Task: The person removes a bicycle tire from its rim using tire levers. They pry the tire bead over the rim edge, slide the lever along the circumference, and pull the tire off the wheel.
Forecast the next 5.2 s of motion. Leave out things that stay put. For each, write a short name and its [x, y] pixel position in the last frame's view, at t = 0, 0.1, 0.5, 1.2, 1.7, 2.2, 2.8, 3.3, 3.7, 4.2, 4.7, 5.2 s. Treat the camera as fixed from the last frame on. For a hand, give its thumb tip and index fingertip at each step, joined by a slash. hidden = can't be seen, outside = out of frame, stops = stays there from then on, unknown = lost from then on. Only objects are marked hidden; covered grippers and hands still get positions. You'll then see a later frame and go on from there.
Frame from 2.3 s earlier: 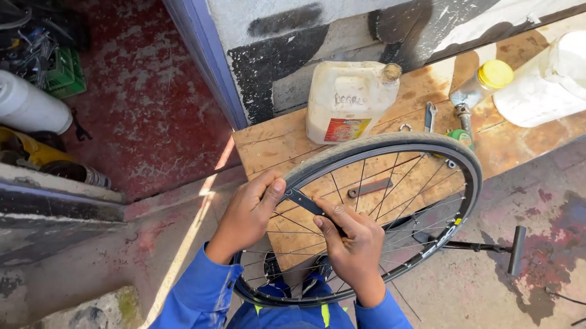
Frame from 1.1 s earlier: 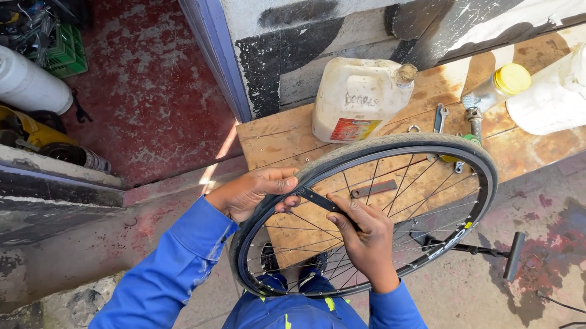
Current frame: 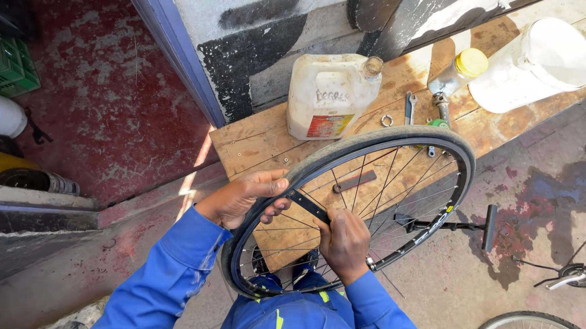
bicycle wheel with black rim and worn grey tire: [349, 212] [352, 211] [353, 210] [358, 209] [363, 209] [371, 211] [377, 211] [374, 210] [375, 207] [385, 215] [383, 212] [373, 211]
flat dark metal tire lever with holes: [312, 207] [314, 205] [318, 206] [322, 219] [324, 209] [332, 211] [335, 214] [337, 214] [376, 248] [444, 186] [427, 146] [429, 168]
left hand: [288, 183]/[298, 187] [290, 180]/[299, 185] [294, 180]/[301, 186] [301, 178]/[306, 187] [303, 176]/[305, 184] [316, 179]/[317, 186] [322, 179]/[320, 186] [322, 181]/[317, 187] [327, 179]/[320, 188] [348, 186]/[342, 197] [349, 186]/[336, 197] [346, 172]/[337, 183]
right hand: [315, 222]/[327, 212] [315, 218]/[329, 211] [321, 219]/[333, 213] [329, 240]/[340, 232] [334, 225]/[343, 222] [340, 227]/[350, 227] [344, 234]/[353, 234] [344, 231]/[353, 230] [377, 272]/[388, 254] [489, 211]/[481, 189] [473, 121]/[467, 138] [484, 191]/[480, 188]

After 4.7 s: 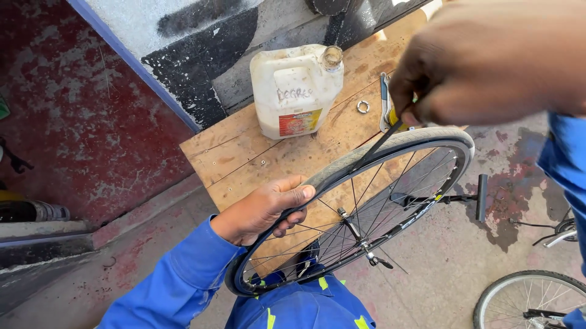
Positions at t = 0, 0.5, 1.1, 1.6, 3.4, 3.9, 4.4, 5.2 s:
bicycle wheel with black rim and worn grey tire: [351, 212] [341, 212] [374, 229] [428, 231] outside outside outside outside
flat dark metal tire lever with holes: [382, 142] [386, 167] [443, 237] [572, 268] hidden hidden outside outside
left hand: [313, 190]/[302, 202] [309, 175]/[303, 187] [361, 205]/[347, 221] [465, 279]/[431, 268] outside outside outside outside
right hand: [424, 112]/[422, 129] [441, 187]/[437, 183] [478, 269]/[474, 252] outside unknown

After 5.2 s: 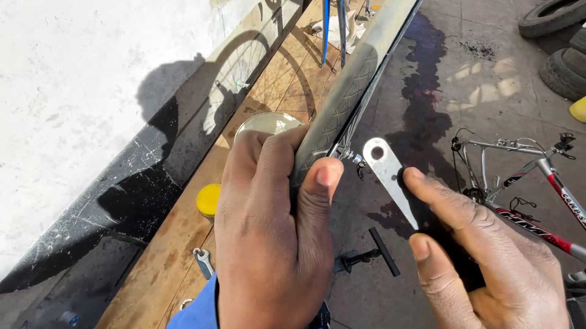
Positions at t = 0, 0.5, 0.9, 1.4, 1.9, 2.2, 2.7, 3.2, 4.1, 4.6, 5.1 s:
bicycle wheel with black rim and worn grey tire: [341, 137] [332, 155] [334, 158] [347, 168] [344, 181] [339, 179] [309, 177] [299, 182] [297, 226] [268, 237] hidden
flat dark metal tire lever with holes: [412, 201] [393, 204] [380, 206] [365, 208] hidden hidden hidden hidden outside hidden hidden
white plastic bucket: [266, 128] [266, 128] [266, 128] [266, 128] [266, 128] [266, 128] [266, 128] [266, 128] [266, 128] [279, 151] [326, 111]
left hand: [328, 164]/[311, 141] [316, 159]/[285, 215] [313, 168]/[316, 211] [339, 207]/[350, 183] [352, 232]/[324, 214] [339, 240]/[318, 219] [281, 265]/[260, 244] [247, 307]/[217, 280] [159, 318]/[141, 273] [73, 322]/[54, 299] unknown

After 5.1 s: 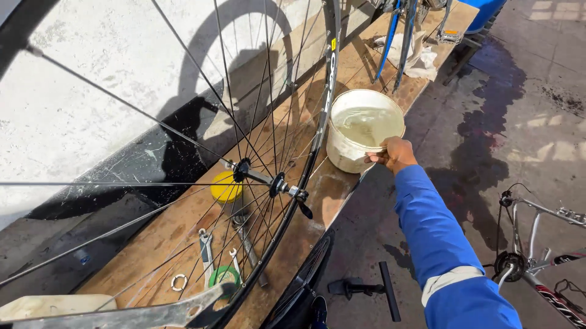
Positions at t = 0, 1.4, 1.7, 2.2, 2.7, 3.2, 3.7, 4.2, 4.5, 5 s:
bicycle wheel with black rim and worn grey tire: hidden [304, 100] [266, 122] [255, 140] [242, 138] [233, 131] [261, 147] [274, 164] [278, 169] [271, 156]
flat dark metal tire lever with holes: hidden hidden hidden [284, 207] [273, 219] [349, 198] [419, 206] [492, 165] [462, 163] [371, 167]
white plastic bucket: [363, 131] [358, 104] stops
right hand: [381, 146]/[381, 150] [311, 186]/[297, 163] [283, 213]/[282, 188] [275, 220]/[279, 215] [262, 233]/[270, 236] [363, 243]/[370, 200] [484, 294]/[462, 223] outside/[512, 154] [552, 175]/[477, 127] [425, 221]/[397, 151]

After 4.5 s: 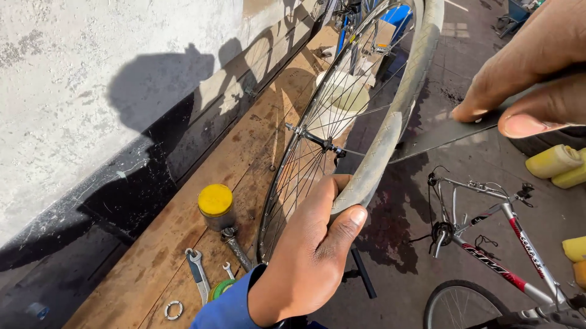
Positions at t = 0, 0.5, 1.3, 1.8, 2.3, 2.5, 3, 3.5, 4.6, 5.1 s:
bicycle wheel with black rim and worn grey tire: [330, 146] [332, 133] [388, 178] [328, 218] [279, 212] [278, 210] [287, 186] [289, 187] [285, 193] [291, 190]
flat dark metal tire lever with holes: [453, 131] [409, 135] [442, 177] [353, 225] [296, 209] [287, 207] [292, 208] [305, 187] [292, 224] [289, 226]
left hand: [362, 206]/[366, 203] [338, 174]/[352, 156] [376, 224]/[387, 224] [308, 230]/[320, 239] [256, 206]/[274, 210] [254, 196]/[272, 202] [277, 166]/[275, 191] [278, 173]/[275, 188] stops
right hand: [515, 129]/[462, 103] [455, 167]/[431, 119] [450, 206]/[465, 165] [361, 243]/[366, 222] [299, 221]/[303, 208] [288, 220]/[293, 210] [293, 222]/[299, 211] [310, 189]/[309, 184] [293, 239]/[294, 234] [291, 244]/[294, 242]

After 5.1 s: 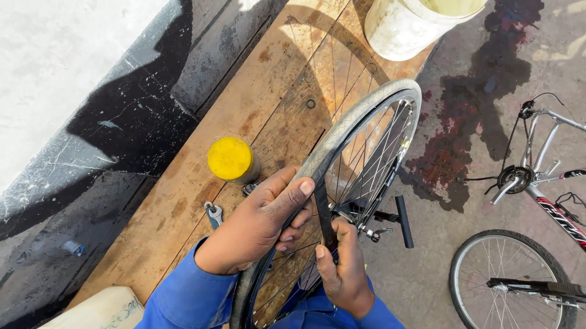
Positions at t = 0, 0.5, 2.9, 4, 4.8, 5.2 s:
bicycle wheel with black rim and worn grey tire: [330, 206] [333, 214] [319, 213] [316, 216] [327, 217] [328, 219]
flat dark metal tire lever with holes: [324, 215] [330, 219] [367, 105] [372, 178] [349, 172] [346, 164]
left hand: [311, 181]/[303, 200] [319, 187]/[310, 205] [316, 187]/[305, 208] [295, 178]/[286, 199] [326, 138]/[322, 158] [321, 137]/[322, 154]
right hand: [324, 244]/[328, 233] [325, 251]/[335, 243] [480, 64]/[480, 53] [380, 202]/[394, 190] [344, 188]/[346, 189] [347, 183]/[353, 187]

